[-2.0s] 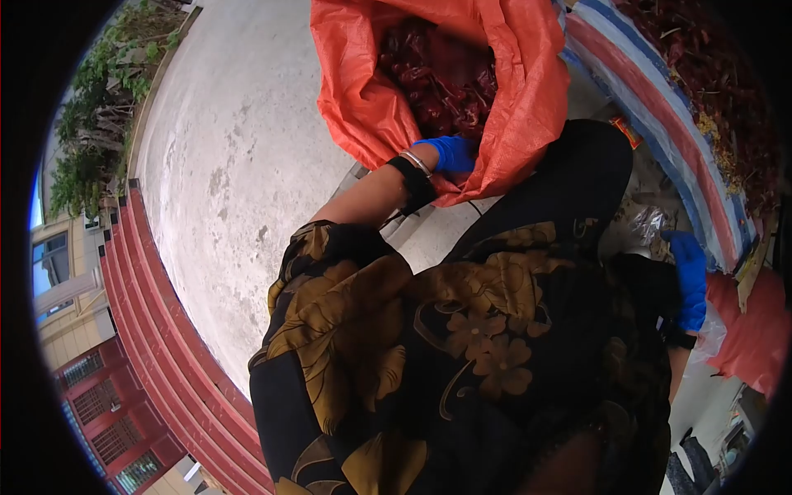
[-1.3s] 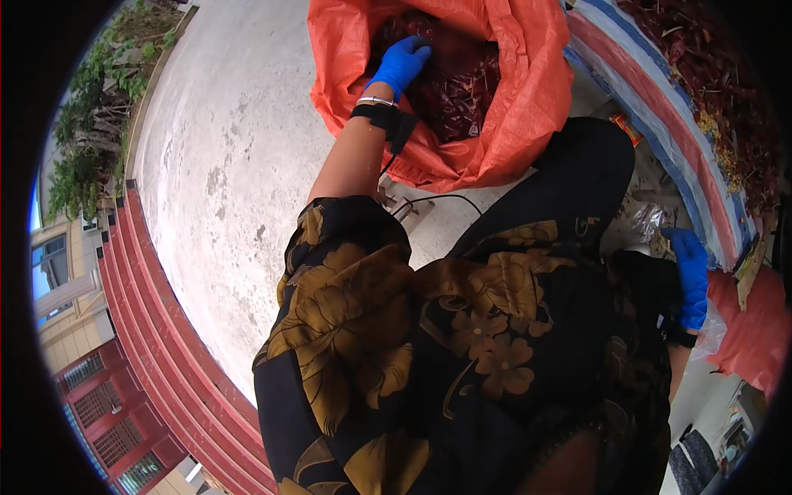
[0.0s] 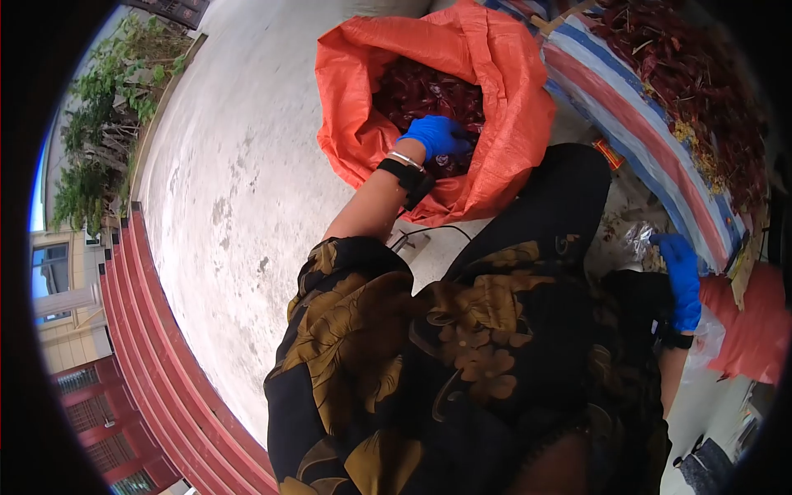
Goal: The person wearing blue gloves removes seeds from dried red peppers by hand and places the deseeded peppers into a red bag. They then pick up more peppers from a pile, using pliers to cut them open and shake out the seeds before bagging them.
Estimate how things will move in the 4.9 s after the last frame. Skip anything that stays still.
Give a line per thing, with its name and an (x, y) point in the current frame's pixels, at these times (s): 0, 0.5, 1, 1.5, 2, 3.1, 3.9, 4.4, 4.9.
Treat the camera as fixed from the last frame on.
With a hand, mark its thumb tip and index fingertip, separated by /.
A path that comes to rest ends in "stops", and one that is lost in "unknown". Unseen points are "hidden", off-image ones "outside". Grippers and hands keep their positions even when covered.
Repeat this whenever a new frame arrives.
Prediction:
bunch of dried red peppers: hidden hidden hidden hidden (703, 131) (710, 136) (703, 117) stops
left hand: (467, 149)/(463, 135) (590, 66)/(583, 54) (700, 100)/(700, 102) (703, 115)/(707, 119) (706, 121)/(705, 117) (710, 144)/(713, 139) (709, 129)/(709, 120) (712, 124)/(709, 117) (710, 125)/(706, 114)
right hand: (663, 245)/(658, 241) (712, 250)/(710, 241) (726, 207)/(728, 195) (708, 141)/(709, 129) (712, 140)/(714, 134) (720, 145)/(717, 140) (718, 155)/(725, 150) (727, 152)/(730, 145) (705, 142)/(707, 131)

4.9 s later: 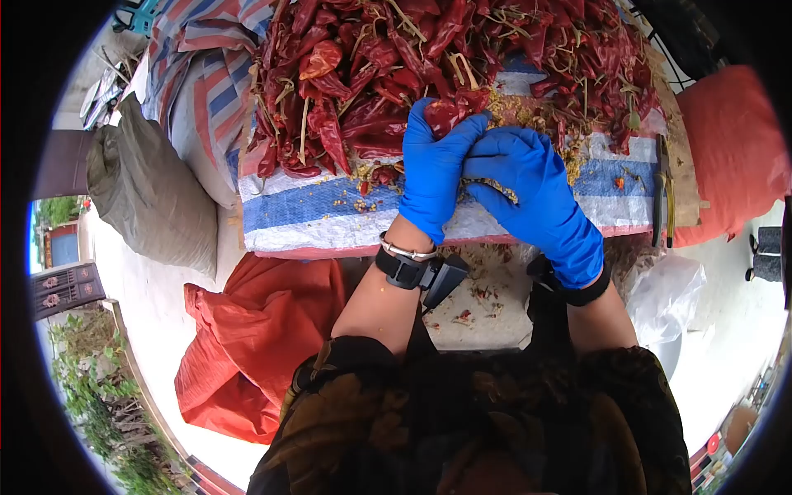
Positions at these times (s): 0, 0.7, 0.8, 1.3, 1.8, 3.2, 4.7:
bunch of dried red peppers: (450, 114) (492, 141) (493, 143) (495, 140) (459, 124) (464, 130) (481, 139)
left hand: (479, 123)/(460, 104) (502, 147)/(498, 126) (506, 150)/(500, 128) (509, 151)/(499, 126) (499, 130)/(471, 103) (503, 140)/(480, 112) (511, 149)/(504, 127)
right hand: (485, 183)/(472, 168) (540, 122)/(538, 118) (542, 121)/(539, 120) (554, 117)/(547, 116) (528, 137)/(533, 115) (546, 116)/(537, 103) (543, 133)/(533, 137)

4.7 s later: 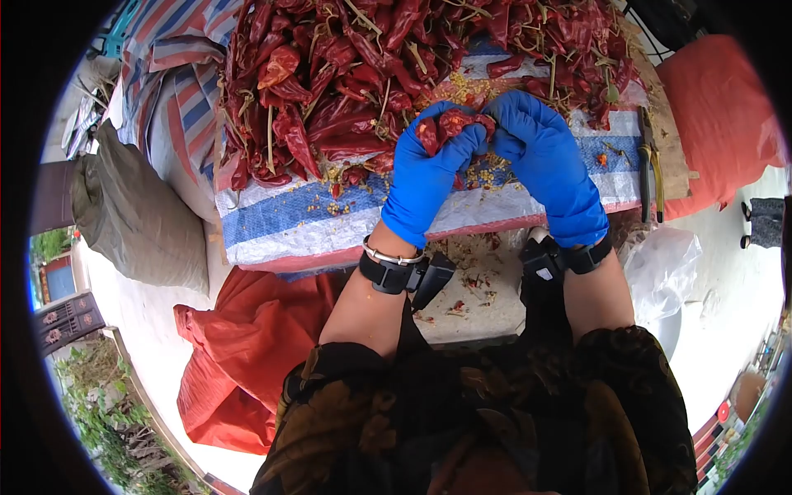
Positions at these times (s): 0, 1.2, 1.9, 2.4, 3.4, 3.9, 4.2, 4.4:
bunch of dried red peppers: (445, 127) (454, 145) (447, 133) (408, 113) (408, 117) (433, 126) (426, 120) (428, 121)
left hand: (478, 135)/(469, 112) (483, 145)/(472, 119) (470, 136)/(467, 118) (436, 124)/(434, 102) (444, 125)/(436, 104) (472, 133)/(453, 104) (466, 125)/(443, 101) (467, 126)/(439, 98)
right hand: (511, 114)/(501, 120) (506, 107)/(500, 111) (582, 77)/(563, 71) (562, 80)/(559, 57) (541, 93)/(542, 56) (494, 142)/(476, 98) (498, 129)/(492, 80) (502, 117)/(499, 75)

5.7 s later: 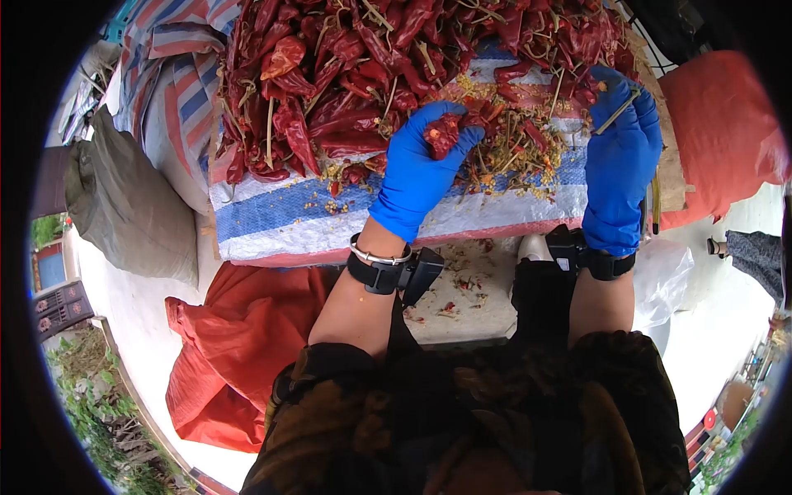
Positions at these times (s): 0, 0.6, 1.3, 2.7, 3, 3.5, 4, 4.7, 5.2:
bunch of dried red peppers: (449, 131) (401, 106) (397, 101) (413, 113) (414, 109) (415, 109) (413, 113) (420, 117) (414, 114)
left hand: (475, 135)/(465, 112) (447, 109)/(415, 80) (443, 101)/(407, 77) (453, 120)/(429, 83) (454, 119)/(432, 84) (453, 119)/(431, 83) (453, 123)/(431, 89) (461, 129)/(439, 95) (456, 126)/(431, 93)
right hand: (615, 90)/(604, 78) (541, 95)/(540, 75) (496, 119)/(494, 101) (555, 126)/(554, 111) (557, 116)/(553, 98) (556, 106)/(546, 91) (569, 111)/(573, 93) (510, 126)/(516, 117) (494, 133)/(493, 115)

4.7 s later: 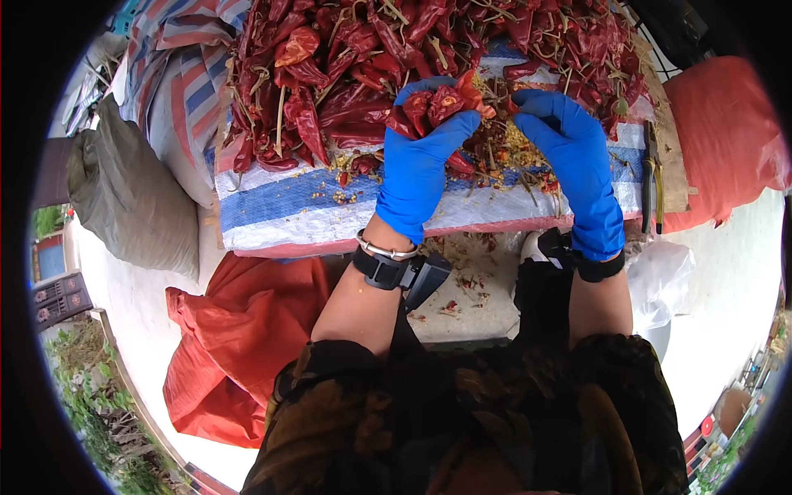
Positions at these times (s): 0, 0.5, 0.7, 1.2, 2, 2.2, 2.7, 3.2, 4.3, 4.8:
bunch of dried red peppers: (433, 108) (428, 105) (412, 101) (398, 99) (387, 97) (392, 96) (399, 93) (408, 94) (410, 132) (408, 160)
left hand: (473, 121)/(452, 88) (468, 118)/(445, 85) (451, 115)/(429, 84) (433, 130)/(426, 84) (422, 98)/(415, 76) (425, 102)/(423, 90) (433, 103)/(425, 78) (449, 110)/(429, 68) (434, 130)/(422, 101) (423, 157)/(424, 128)
right hand: (521, 121)/(526, 113) (505, 126)/(504, 109) (522, 120)/(517, 97) (519, 116)/(524, 106) (532, 103)/(521, 80) (530, 112)/(509, 82) (534, 99)/(512, 62) (538, 87)/(538, 70) (658, 170)/(664, 158) (663, 185)/(667, 177)

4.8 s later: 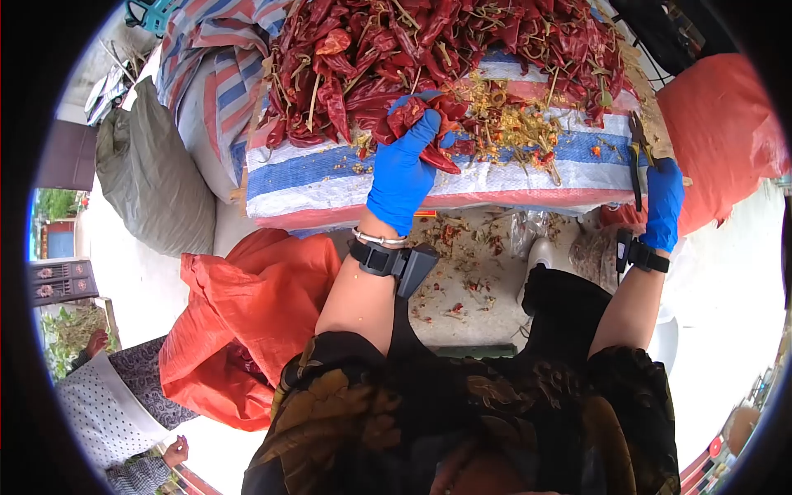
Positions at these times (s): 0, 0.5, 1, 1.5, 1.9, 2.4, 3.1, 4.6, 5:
bunch of dried red peppers: (417, 121) (422, 118) (424, 124) (422, 128) (426, 131) (431, 130) (419, 148) (356, 155) (223, 300)
pliers with yellow and black handles: (640, 151) (606, 105) (560, 148) (530, 162) (531, 168) (527, 178) (519, 180) (588, 135) (594, 139)
left hand: (428, 116)/(430, 100) (439, 114)/(436, 99) (437, 119)/(440, 102) (446, 126)/(447, 109) (453, 131)/(450, 113) (462, 134)/(459, 117) (399, 116)/(421, 110) (321, 121)/(344, 112) (190, 283)/(204, 263)
right hand: (651, 167)/(656, 161) (617, 129)/(595, 134) (551, 195)/(530, 176) (536, 187)/(541, 160) (540, 197)/(546, 167) (519, 195)/(539, 177) (525, 204)/(508, 211) (587, 149)/(596, 135) (610, 137)/(616, 124)

